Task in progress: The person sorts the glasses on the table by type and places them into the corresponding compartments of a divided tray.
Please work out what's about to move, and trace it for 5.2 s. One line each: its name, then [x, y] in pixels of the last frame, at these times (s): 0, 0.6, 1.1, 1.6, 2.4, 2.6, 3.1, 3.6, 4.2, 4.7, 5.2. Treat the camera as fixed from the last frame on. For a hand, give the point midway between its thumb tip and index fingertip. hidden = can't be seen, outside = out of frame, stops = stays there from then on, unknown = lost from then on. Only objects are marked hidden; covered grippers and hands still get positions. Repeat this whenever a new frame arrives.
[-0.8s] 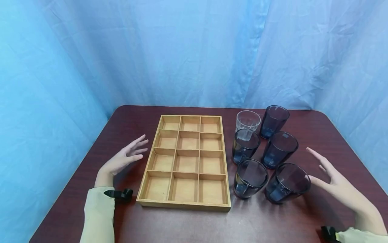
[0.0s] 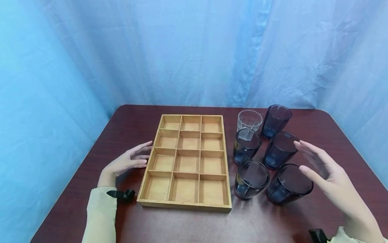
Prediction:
smoky gray glass tumbler: [252, 180] [252, 180] [252, 180] [252, 180] [248, 179] [247, 179] [246, 179] [246, 178] [247, 179] [245, 181] [242, 164]
right hand: [302, 155] [266, 167] [260, 167] [256, 169] [253, 170] [251, 170] [248, 170] [251, 170] [247, 171] [244, 173] [241, 156]

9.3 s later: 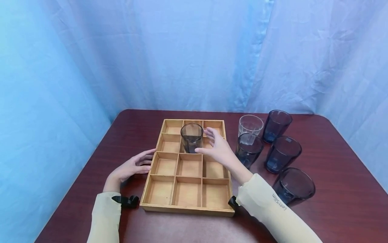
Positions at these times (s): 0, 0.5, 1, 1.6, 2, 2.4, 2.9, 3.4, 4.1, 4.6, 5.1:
right hand: [204, 137] [208, 142] [215, 158] [235, 168] [260, 173] [286, 173] [306, 178] [305, 180] [300, 183] [299, 182] [297, 182]

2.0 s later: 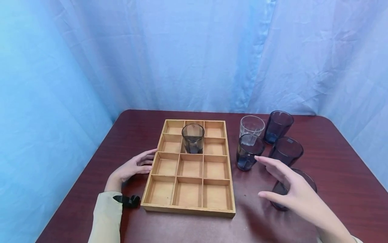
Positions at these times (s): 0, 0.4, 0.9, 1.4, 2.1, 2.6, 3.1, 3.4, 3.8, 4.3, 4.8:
smoky gray glass tumbler: [292, 189] [292, 189] [292, 189] [292, 189] [292, 189] [292, 189] [293, 190] [290, 187] [280, 181] [260, 170] [248, 158]
right hand: [261, 174] [288, 174] [307, 180] [307, 181] [302, 184] [300, 183] [298, 183] [294, 181] [286, 173] [265, 164] [252, 153]

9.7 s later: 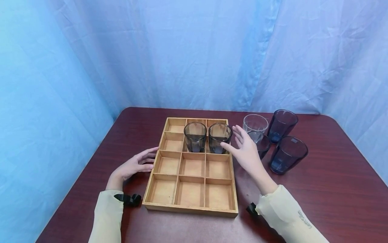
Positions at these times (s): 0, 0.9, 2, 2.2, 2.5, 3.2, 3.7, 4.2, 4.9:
smoky gray glass tumbler: [261, 146] [261, 146] [261, 146] [261, 146] [261, 146] [257, 148] [253, 148] stops
right hand: [231, 133] [252, 133] [265, 131] [264, 131] [263, 133] [260, 136] [257, 139] [254, 139] [252, 139]

